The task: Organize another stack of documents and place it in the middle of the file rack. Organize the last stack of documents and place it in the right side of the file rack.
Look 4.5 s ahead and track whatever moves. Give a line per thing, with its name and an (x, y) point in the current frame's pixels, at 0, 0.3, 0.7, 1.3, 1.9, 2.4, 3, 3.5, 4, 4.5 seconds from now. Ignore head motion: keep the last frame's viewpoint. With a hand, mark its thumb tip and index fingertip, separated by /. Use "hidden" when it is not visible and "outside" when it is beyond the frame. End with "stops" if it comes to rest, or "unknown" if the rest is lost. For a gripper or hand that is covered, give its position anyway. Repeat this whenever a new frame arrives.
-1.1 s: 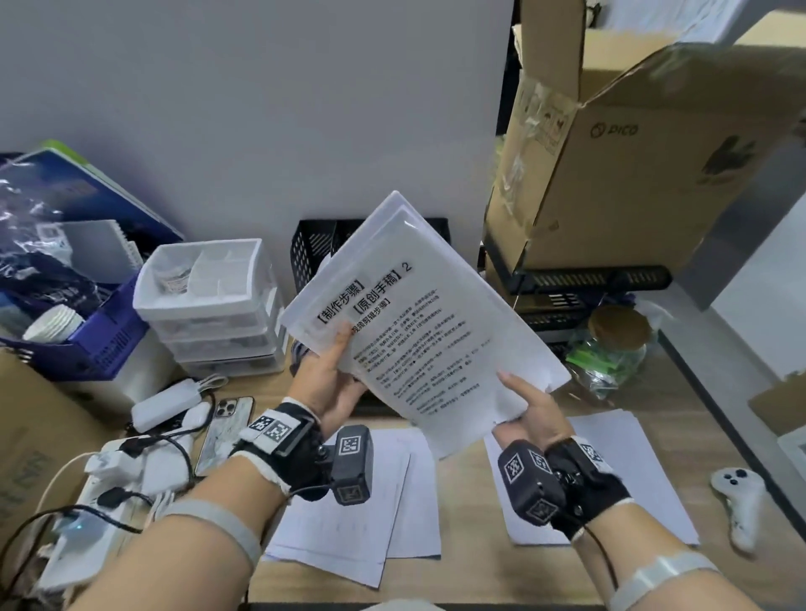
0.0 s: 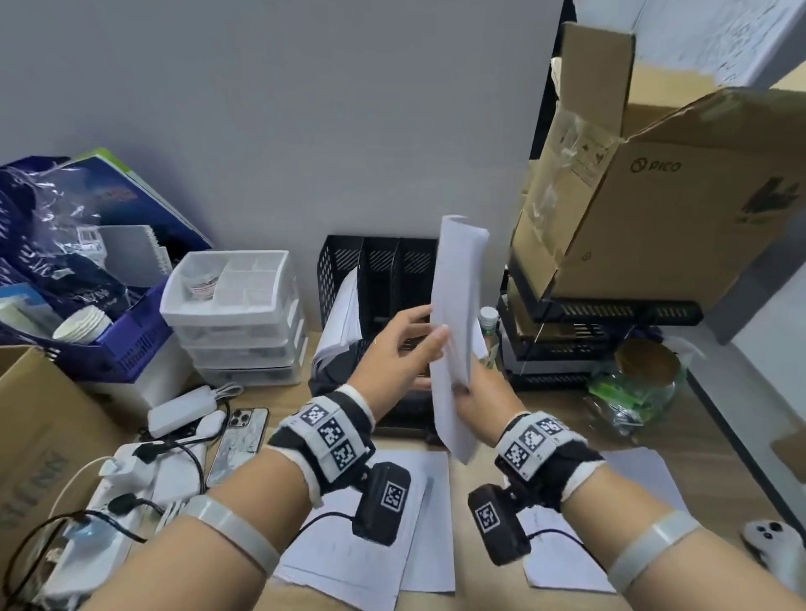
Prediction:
paper stack with bold Chinese headings: (456, 330) (420, 308) (393, 294) (358, 282) (360, 276) (368, 290) (376, 334) stops
loose stack of faintly printed sheets: (378, 529) (378, 529) (378, 529) (378, 529) (378, 529) (378, 529) (365, 526) (361, 517) (472, 511) (578, 502)
left hand: (443, 329)/(431, 309) (368, 353)/(373, 334) (342, 321)/(349, 296) (334, 316)/(341, 295) (358, 275)/(342, 277) (345, 301)/(346, 307) (292, 446)/(291, 442) (298, 519)/(288, 496) (409, 517)/(380, 502) (526, 508)/(520, 497)
right hand: (453, 384)/(453, 339) (413, 345)/(419, 328) (380, 326)/(385, 305) (354, 338)/(353, 306) (371, 363)/(355, 324) (368, 355)/(373, 344) (437, 501)/(452, 494) (403, 533)/(410, 532) (549, 524)/(552, 520) (676, 527)/(678, 534)

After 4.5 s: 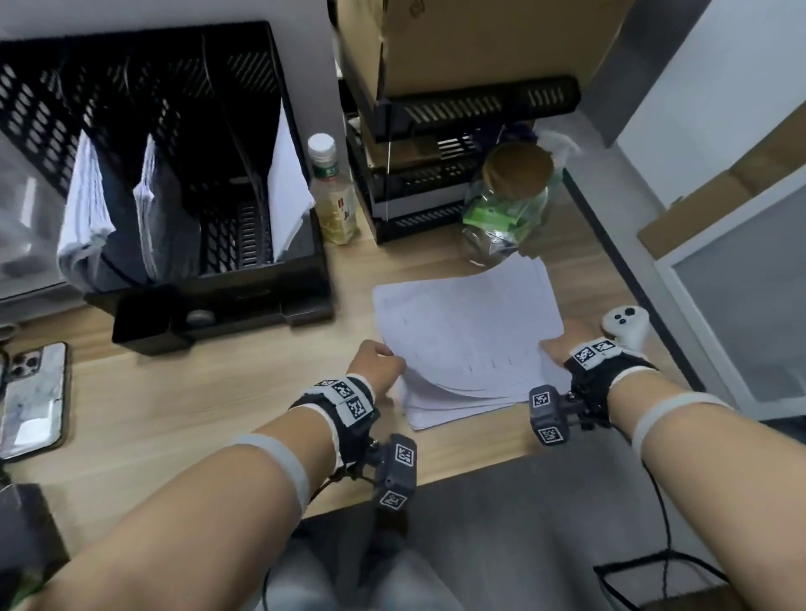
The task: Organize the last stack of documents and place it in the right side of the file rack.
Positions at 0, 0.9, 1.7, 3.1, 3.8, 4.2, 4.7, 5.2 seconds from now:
loose stack of faintly printed sheets: (469, 334) (333, 402) (242, 377) (261, 335) (191, 213) outside outside (24, 12)
left hand: (398, 366)/(394, 356) (301, 419)/(294, 407) (212, 361)/(205, 345) (245, 351)/(239, 335) (198, 246)/(211, 280) (198, 153)/(209, 150) (187, 228)/(190, 206) outside
right hand: (544, 340)/(547, 345) (404, 459)/(395, 451) (324, 348)/(314, 337) (320, 350)/(320, 336) (203, 387)/(247, 238) (279, 250)/(215, 97) (206, 150)/(219, 130) (189, 184)/(183, 143)

